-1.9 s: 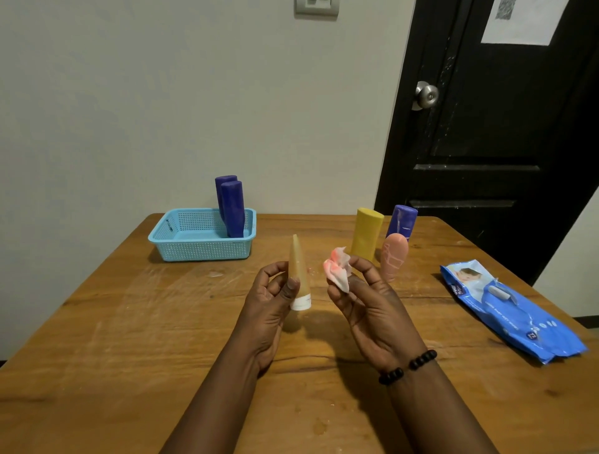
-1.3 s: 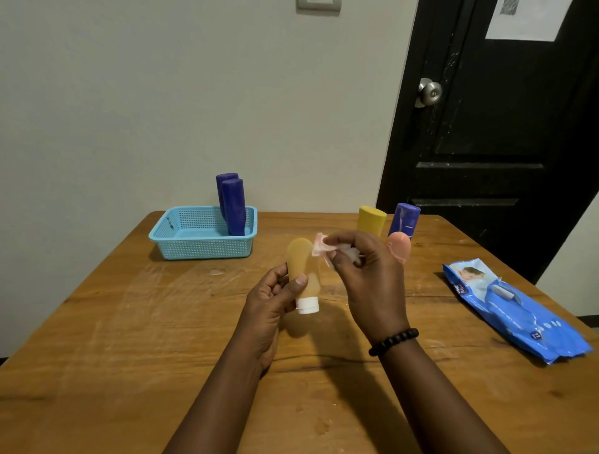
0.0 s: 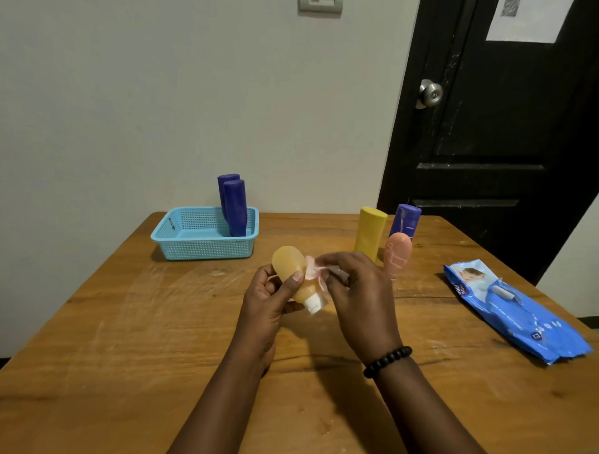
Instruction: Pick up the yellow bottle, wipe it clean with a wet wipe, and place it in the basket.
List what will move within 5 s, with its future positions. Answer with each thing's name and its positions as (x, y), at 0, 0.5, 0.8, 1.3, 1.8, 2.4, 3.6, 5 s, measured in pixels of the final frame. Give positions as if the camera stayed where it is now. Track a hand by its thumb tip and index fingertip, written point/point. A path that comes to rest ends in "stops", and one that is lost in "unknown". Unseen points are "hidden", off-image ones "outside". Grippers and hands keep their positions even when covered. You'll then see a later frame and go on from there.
small amber-yellow bottle with white cap: (297, 277) (301, 277) (304, 289) (314, 282) (298, 272) (280, 274) (292, 265) (310, 279)
crumpled pink-stained wet wipe: (316, 272) (316, 270) (301, 262) (328, 250) (331, 274) (308, 293) (353, 243) (322, 254)
left hand: (300, 275)/(292, 262) (306, 276)/(297, 259) (318, 286)/(314, 267) (318, 283)/(312, 265) (299, 271)/(288, 257) (277, 268)/(268, 259) (292, 273)/(286, 251) (320, 287)/(312, 263)
right hand: (325, 273)/(316, 260) (325, 270)/(316, 259) (312, 291)/(304, 263) (331, 247)/(330, 235) (334, 275)/(331, 265) (315, 305)/(311, 289) (347, 246)/(352, 227) (325, 265)/(323, 250)

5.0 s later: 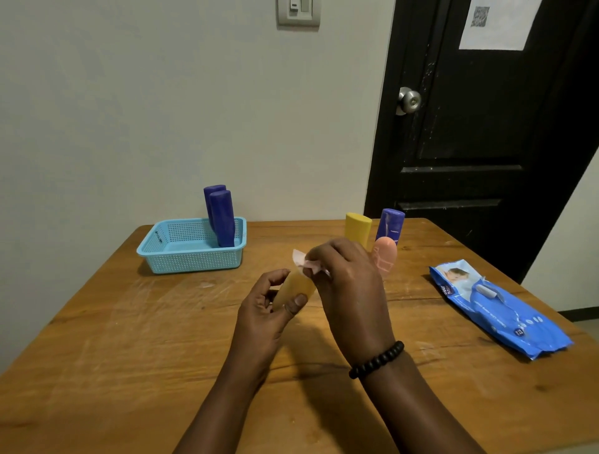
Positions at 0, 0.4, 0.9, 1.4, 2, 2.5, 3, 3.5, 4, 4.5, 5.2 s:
small amber-yellow bottle with white cap: (296, 287) (297, 281) (292, 283) (295, 288) (295, 281) (300, 288) (269, 280) (278, 281) (281, 284) (282, 284) (293, 279)
crumpled pink-stained wet wipe: (306, 262) (318, 259) (311, 260) (315, 271) (331, 261) (302, 268) (293, 317) (292, 285) (287, 268) (322, 277) (290, 288)
left hand: (306, 295)/(297, 271) (305, 294)/(296, 266) (304, 296)/(291, 271) (294, 301)/(294, 273) (301, 289)/(290, 264) (300, 289)/(298, 272) (268, 280)/(263, 268) (269, 277)/(288, 272) (268, 278)/(284, 269) (297, 290)/(276, 262) (298, 298)/(282, 269)
right hand: (309, 273)/(307, 258) (305, 268)/(314, 247) (324, 263)/(316, 245) (311, 277)/(313, 259) (338, 249)/(326, 245) (312, 281)/(304, 266) (303, 322)/(293, 312) (296, 288)/(291, 278) (294, 275)/(286, 262) (325, 278)/(319, 266) (295, 294)/(288, 285)

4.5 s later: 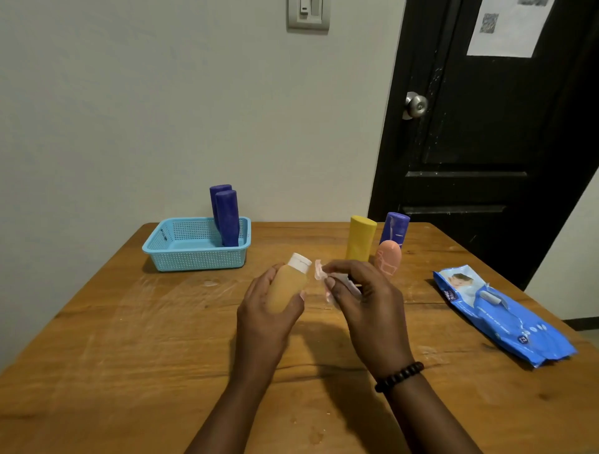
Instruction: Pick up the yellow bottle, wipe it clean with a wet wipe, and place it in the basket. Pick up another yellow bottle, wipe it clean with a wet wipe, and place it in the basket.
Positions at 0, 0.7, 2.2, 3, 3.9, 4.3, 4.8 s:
small amber-yellow bottle with white cap: (287, 285) (299, 280) (202, 225) (203, 230) stops
tall flat yellow bottle: (360, 242) (360, 242) (360, 242) (360, 242) (360, 242) (358, 246) (300, 288)
crumpled pink-stained wet wipe: (328, 279) (296, 289) (254, 276) (261, 270) (390, 274) (401, 273) (368, 288)
left hand: (302, 291)/(282, 263) (303, 300)/(287, 270) (200, 225)/(193, 210) (184, 204)/(175, 201) (362, 263)/(342, 231) (365, 248)/(353, 235) (302, 291)/(293, 282)
right hand: (331, 281)/(325, 268) (301, 296)/(294, 286) (247, 274)/(247, 269) (257, 268)/(254, 263) (392, 276)/(386, 262) (402, 277)/(403, 262) (373, 278)/(365, 272)

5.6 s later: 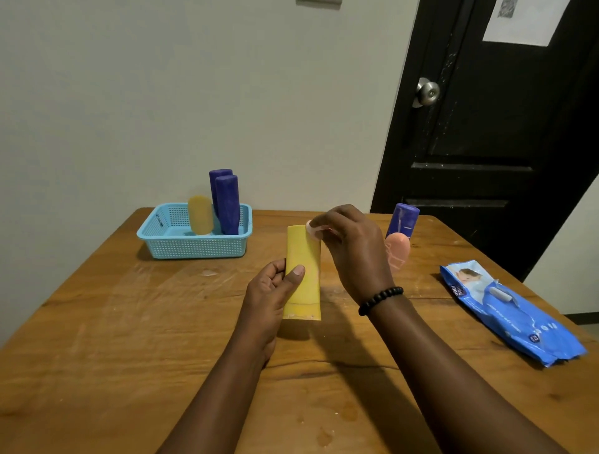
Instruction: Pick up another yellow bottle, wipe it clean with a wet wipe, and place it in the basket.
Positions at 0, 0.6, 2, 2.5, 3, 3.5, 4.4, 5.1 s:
tall flat yellow bottle: (302, 272) (291, 269) (302, 272) (297, 270) (293, 266) (293, 264) (290, 257) (296, 261)
crumpled pink-stained wet wipe: (314, 229) (308, 286) (304, 234) (309, 292) (321, 255) (292, 259) (333, 278) (287, 234)
left hand: (304, 267)/(299, 257) (288, 264)/(285, 258) (294, 268)/(292, 255) (288, 268)/(284, 255) (288, 264)/(281, 252) (287, 263)/(282, 250) (290, 263)/(287, 254) (284, 258)/(297, 248)
right hand: (322, 232)/(315, 221) (317, 285)/(304, 273) (312, 234)/(302, 222) (316, 293)/(304, 281) (324, 259)/(316, 243) (300, 259)/(291, 251) (326, 274)/(324, 266) (298, 236)/(290, 221)

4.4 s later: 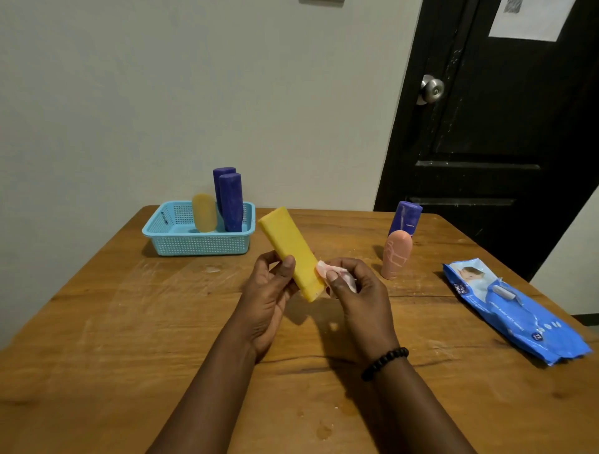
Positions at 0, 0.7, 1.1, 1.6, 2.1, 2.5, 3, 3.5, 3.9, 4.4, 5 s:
crumpled pink-stained wet wipe: (334, 275) (289, 231) (290, 277) (302, 287) (310, 256) (309, 280) (321, 238) (306, 265) (332, 254) (309, 290) (329, 277)
left hand: (292, 260)/(290, 251) (286, 255)/(298, 245) (275, 257)/(284, 250) (273, 253)/(287, 248) (267, 253)/(289, 247) (286, 252)/(296, 253) (287, 261)/(294, 254) (277, 255)/(281, 247) (286, 258)/(287, 249) (282, 257)/(279, 250) (276, 256)/(288, 250)
right hand: (327, 271)/(325, 263) (299, 233)/(291, 219) (302, 280)/(288, 267) (309, 290)/(295, 277) (318, 263)/(311, 247) (307, 279)/(302, 268) (321, 239)/(319, 228) (314, 268)/(303, 257) (332, 261)/(328, 246) (316, 294)/(306, 286) (324, 272)/(323, 272)

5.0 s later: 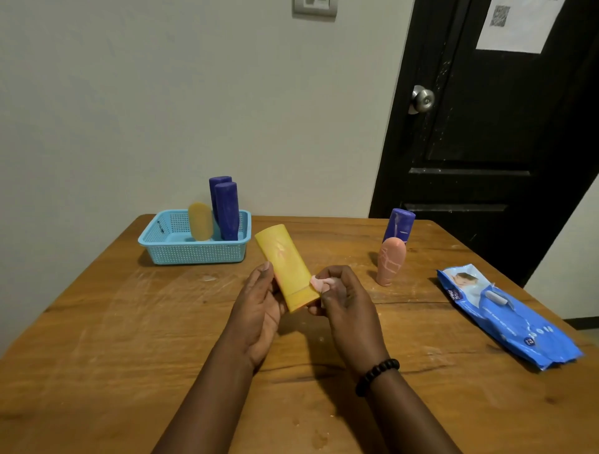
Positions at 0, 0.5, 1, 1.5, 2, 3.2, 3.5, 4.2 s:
tall flat yellow bottle: (287, 268) (288, 266) (287, 264) (279, 265) (289, 269) (282, 270) (279, 265) (269, 271)
crumpled pink-stained wet wipe: (323, 285) (324, 261) (293, 241) (296, 305) (305, 228) (301, 232) (282, 259) (285, 297)
right hand: (318, 280)/(317, 279) (326, 261)/(322, 252) (303, 243)/(294, 232) (303, 307)/(290, 297) (307, 235)/(304, 217) (306, 235)/(297, 220) (290, 256)/(279, 246) (294, 290)/(278, 284)

